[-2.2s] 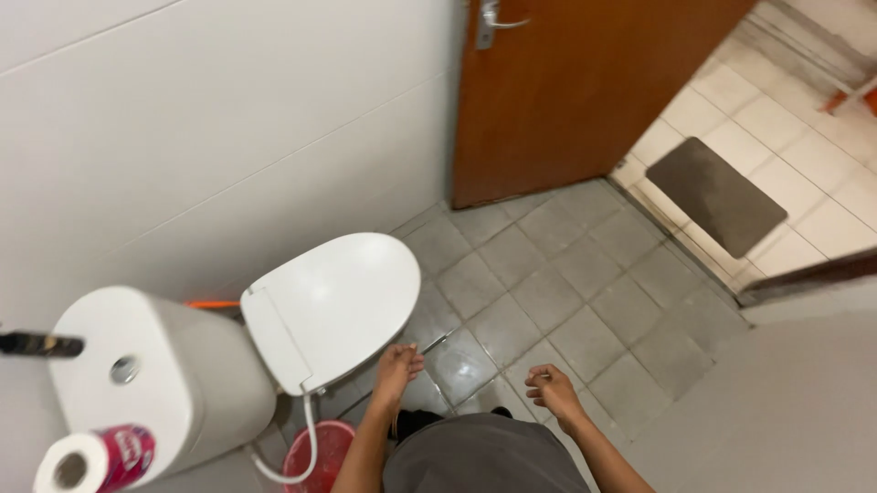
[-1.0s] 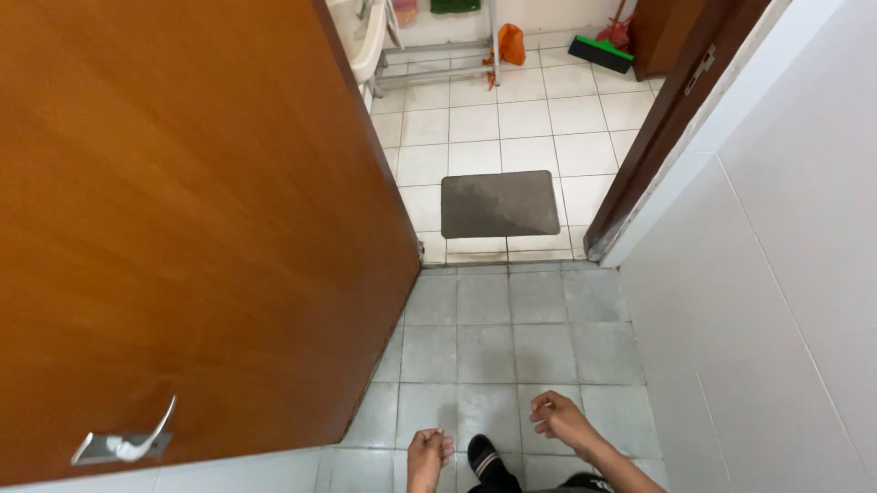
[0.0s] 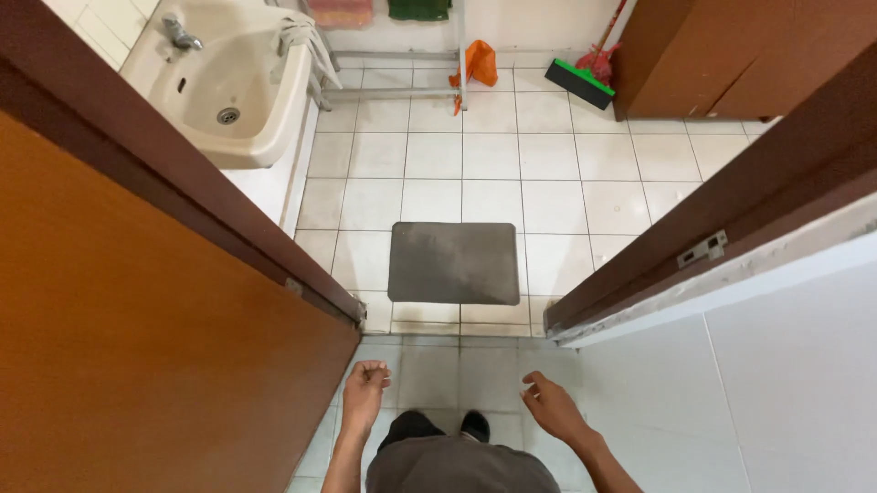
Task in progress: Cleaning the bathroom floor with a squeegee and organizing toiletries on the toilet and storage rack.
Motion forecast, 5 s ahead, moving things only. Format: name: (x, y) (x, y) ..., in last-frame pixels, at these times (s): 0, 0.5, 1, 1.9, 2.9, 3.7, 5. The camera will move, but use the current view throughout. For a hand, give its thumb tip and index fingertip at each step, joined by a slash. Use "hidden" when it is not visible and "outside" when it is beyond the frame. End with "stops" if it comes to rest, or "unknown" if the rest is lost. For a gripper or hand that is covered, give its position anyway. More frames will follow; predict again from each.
left hand: (383, 369)/(383, 370) (388, 261)/(391, 267) (381, 132)/(383, 141) (396, 80)/(399, 91) outside outside outside
right hand: (523, 393)/(526, 383) (463, 254)/(466, 253) (441, 130)/(445, 133) (446, 77)/(447, 83) (388, 2)/(390, 11) outside outside

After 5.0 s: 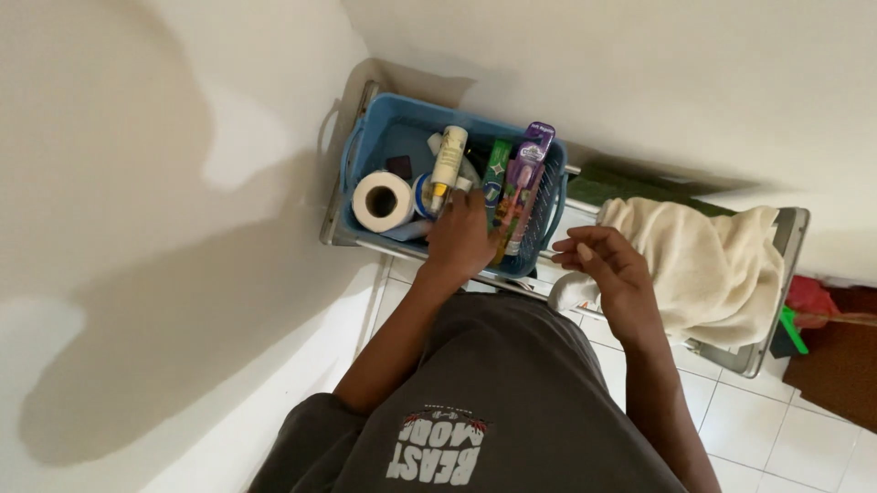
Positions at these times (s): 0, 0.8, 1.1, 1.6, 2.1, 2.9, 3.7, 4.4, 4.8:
green toothpaste box: (495, 175) (495, 175) (490, 189) (447, 166) (403, 124) (415, 120) stops
cream bottle with gold collar: (448, 160) (398, 136) (415, 142) (422, 152) stops
purple toothbrush pack: (522, 185) (522, 185) (522, 185) (522, 185) (522, 185) (521, 183) (457, 140) stops
small pink and silver tube: (462, 188) (462, 188) (462, 188) (462, 188) (462, 188) (466, 190) (420, 177) (479, 168) (479, 168)
large pink tube: (522, 226) (522, 226) (522, 226) (522, 226) (522, 226) (522, 226) (522, 226) (522, 226) (514, 208)
left hand: (499, 225)/(479, 198) (441, 160)/(429, 146) (427, 158)/(419, 133) (355, 210)/(353, 198) (388, 205)/(387, 191) (463, 211)/(445, 182) (409, 161)/(385, 149) (449, 188)/(442, 174) (488, 238)/(472, 208)
right hand: (580, 249)/(569, 234) (519, 231)/(510, 213) (489, 247)/(463, 214) (457, 190)/(442, 158) (404, 131)/(410, 114) (526, 184)/(512, 168) (470, 155)/(472, 123) (530, 152)/(531, 137) (519, 171)/(521, 165)

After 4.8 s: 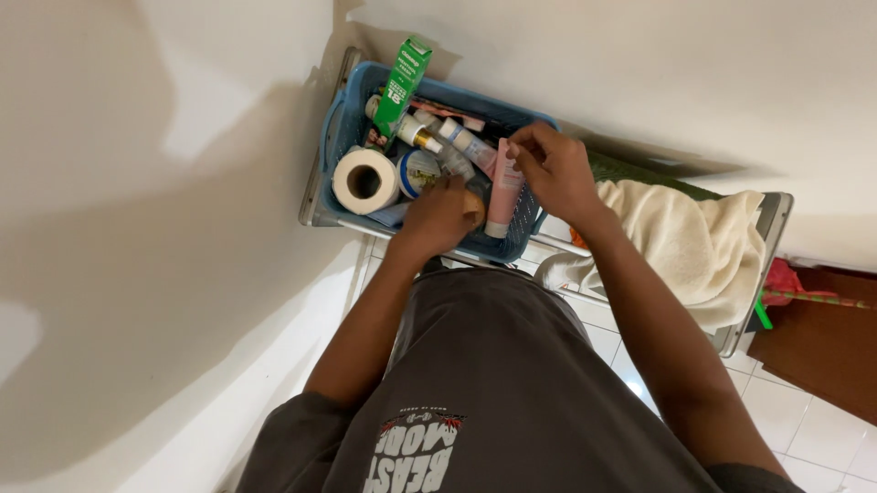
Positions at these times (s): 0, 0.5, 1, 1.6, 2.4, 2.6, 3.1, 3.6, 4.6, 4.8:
round orange soap in clear wrapper: (471, 208) (474, 212) (478, 215) (472, 200) (463, 166) (470, 172) (521, 204) (684, 353) outside outside
large pink tube: (504, 188) (505, 189) (507, 190) (509, 186) (517, 161) (517, 161) (517, 161) (517, 161) hidden hidden
left hand: (477, 219)/(461, 187) (482, 217)/(454, 185) (485, 224)/(456, 190) (484, 211)/(450, 172) (452, 162)/(446, 159) (461, 168)/(462, 166) (522, 206)/(521, 196) (672, 348)/(665, 322) outside outside
right hand: (513, 149)/(514, 143) (517, 143)/(518, 139) (524, 142)/(521, 139) (522, 141)/(523, 138) (488, 158)/(484, 170) (507, 154)/(494, 172) (570, 199)/(547, 209) (689, 355)/(659, 328) outside outside

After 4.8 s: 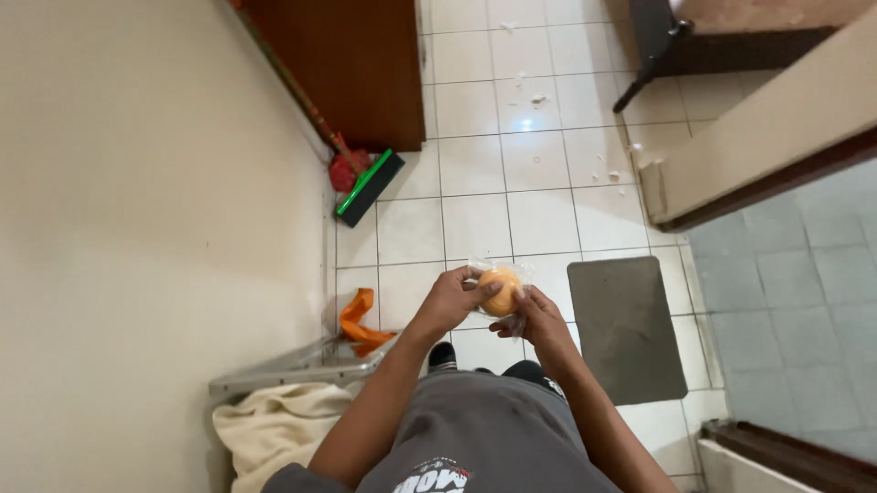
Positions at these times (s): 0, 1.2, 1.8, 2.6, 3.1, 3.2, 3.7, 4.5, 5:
round orange soap in clear wrapper: (499, 290) (843, 287) outside outside outside outside outside outside outside
left hand: (499, 284)/(492, 280) outside/(876, 275) outside outside outside outside outside outside outside
right hand: (521, 288)/(501, 292) outside/(876, 288) outside outside outside outside outside outside outside

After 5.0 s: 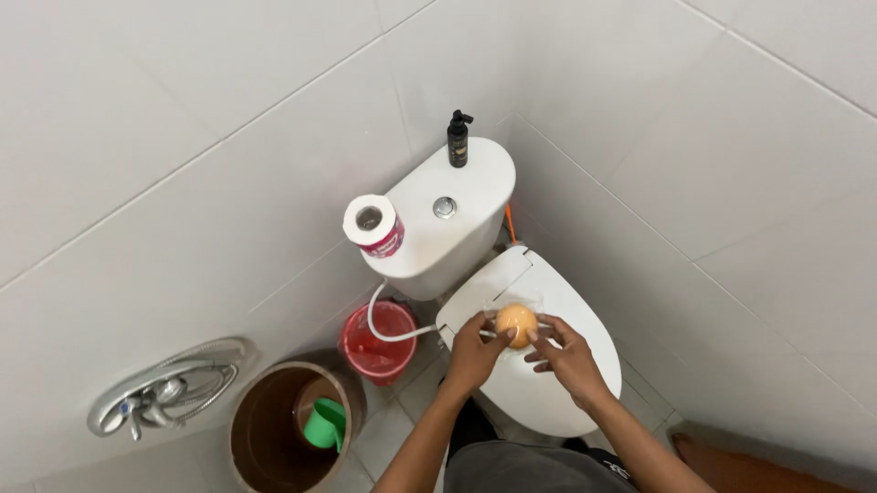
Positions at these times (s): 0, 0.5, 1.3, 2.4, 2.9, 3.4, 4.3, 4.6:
round orange soap in clear wrapper: (515, 326) (499, 194) (496, 171) (492, 160) (492, 160) (492, 160) hidden hidden
black pump bottle: (458, 141) (458, 141) (453, 144) (461, 123) (461, 123) (461, 123) hidden hidden
left hand: (513, 332)/(502, 317) (495, 204)/(467, 189) (473, 144)/(445, 125) (493, 234)/(478, 225) (479, 357)/(467, 346) (470, 342)/(460, 331) outside outside
right hand: (530, 333)/(533, 319) (505, 196)/(513, 186) (492, 179)/(502, 145) (532, 195)/(553, 179) (532, 361)/(539, 363) (500, 344)/(501, 342) outside outside

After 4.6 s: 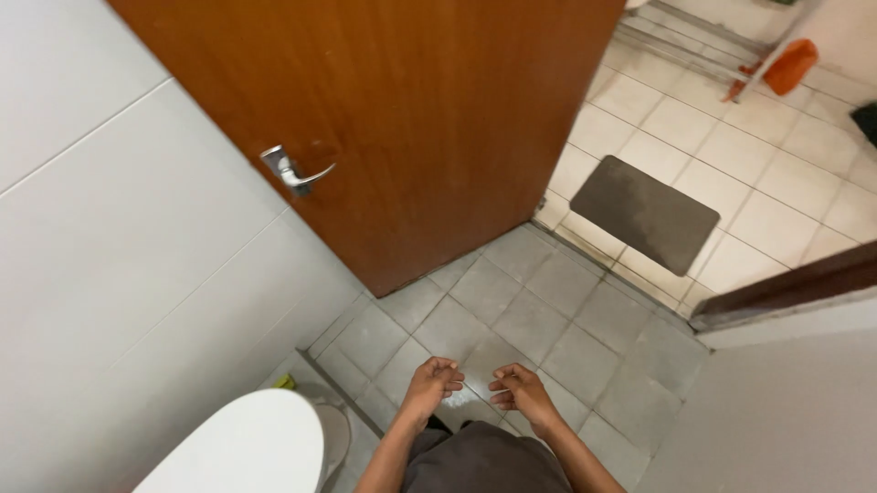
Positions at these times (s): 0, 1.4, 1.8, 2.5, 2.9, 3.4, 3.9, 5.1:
left hand: (455, 366)/(457, 368) (656, 157)/(649, 167) (736, 113)/(730, 126) (788, 1)/(781, 13) outside outside outside outside
right hand: (502, 374)/(495, 378) (751, 187)/(738, 192) (808, 128)/(793, 138) outside outside outside outside outside

